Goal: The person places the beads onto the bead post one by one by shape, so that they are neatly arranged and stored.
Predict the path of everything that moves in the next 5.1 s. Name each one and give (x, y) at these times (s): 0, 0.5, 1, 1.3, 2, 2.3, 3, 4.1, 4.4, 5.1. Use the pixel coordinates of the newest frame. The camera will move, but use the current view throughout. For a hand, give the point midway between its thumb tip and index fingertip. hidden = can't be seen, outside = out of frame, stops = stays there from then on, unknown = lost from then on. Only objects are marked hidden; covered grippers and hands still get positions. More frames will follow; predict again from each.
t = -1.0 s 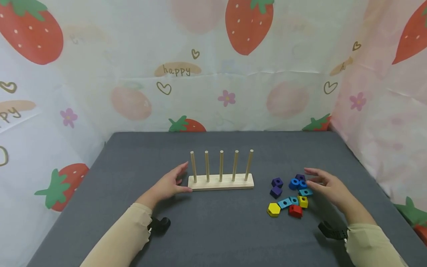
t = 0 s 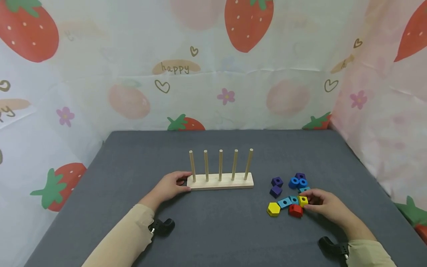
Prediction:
yellow hexagonal bead: (303, 201) (303, 201) (303, 202) (303, 202) (304, 193) (298, 181) (275, 154) (205, 143) (194, 145) (191, 147)
right hand: (293, 195) (293, 197) (290, 195) (290, 198) (293, 191) (288, 180) (266, 155) (202, 146) (192, 147) (188, 148)

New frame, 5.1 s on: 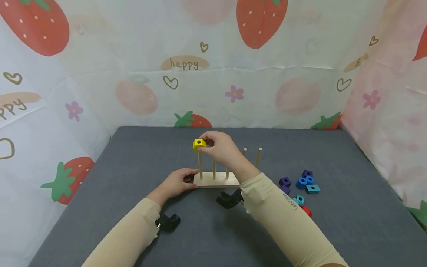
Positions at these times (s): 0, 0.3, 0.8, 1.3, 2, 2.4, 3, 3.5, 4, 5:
yellow hexagonal bead: (199, 145) (198, 145) (199, 151) (199, 153) (201, 167) (201, 174) stops
right hand: (196, 146) (195, 147) (196, 151) (199, 151) (199, 165) (201, 171) (203, 164) (207, 150) (231, 146) (271, 188)

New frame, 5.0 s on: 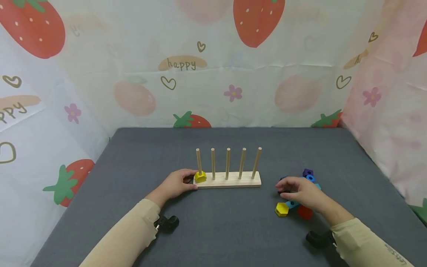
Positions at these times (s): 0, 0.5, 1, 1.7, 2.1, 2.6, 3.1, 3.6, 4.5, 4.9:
yellow hexagonal bead: (282, 209) (282, 209) (283, 211) (285, 208) (276, 197) (261, 180) (233, 155) (211, 145) (198, 145) (197, 147)
right hand: (271, 188) (272, 200) (272, 205) (273, 203) (267, 191) (255, 176) (230, 153) (209, 144) (196, 144) (195, 147)

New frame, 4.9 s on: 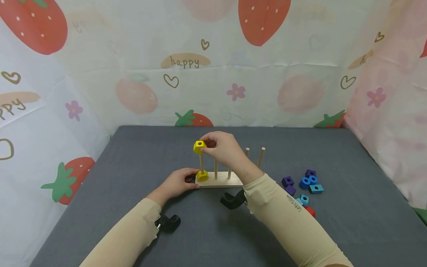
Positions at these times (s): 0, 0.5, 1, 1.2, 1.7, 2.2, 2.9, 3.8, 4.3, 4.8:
yellow hexagonal bead: (199, 147) (200, 152) (201, 155) (201, 158) (202, 170) stops
right hand: (198, 147) (199, 151) (202, 152) (202, 155) (203, 166) (204, 166) (210, 161) (262, 161) (296, 184) (297, 201)

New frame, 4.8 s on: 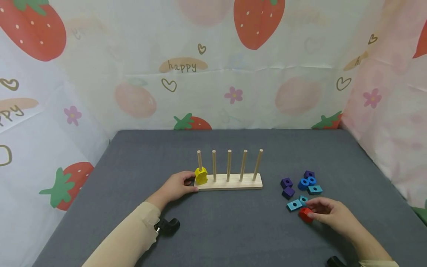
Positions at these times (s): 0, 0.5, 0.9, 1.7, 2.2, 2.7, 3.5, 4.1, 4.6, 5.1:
red hexagonal bead: (306, 214) (307, 212) (308, 209) (288, 174) (263, 156) (234, 148) (203, 144) (199, 146) (198, 146) (199, 153)
right hand: (297, 203) (297, 206) (299, 203) (280, 173) (258, 156) (230, 149) (202, 145) (197, 146) (197, 147) (198, 153)

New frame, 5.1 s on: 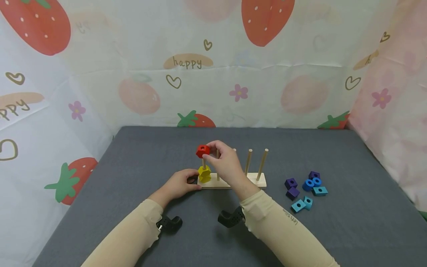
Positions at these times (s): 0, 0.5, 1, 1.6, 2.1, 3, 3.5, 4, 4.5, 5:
red hexagonal bead: (203, 151) (203, 157) (204, 164) stops
right hand: (202, 151) (204, 155) (205, 162) (206, 158) (210, 148) (277, 156) (305, 171) (305, 176) (296, 180) (293, 184)

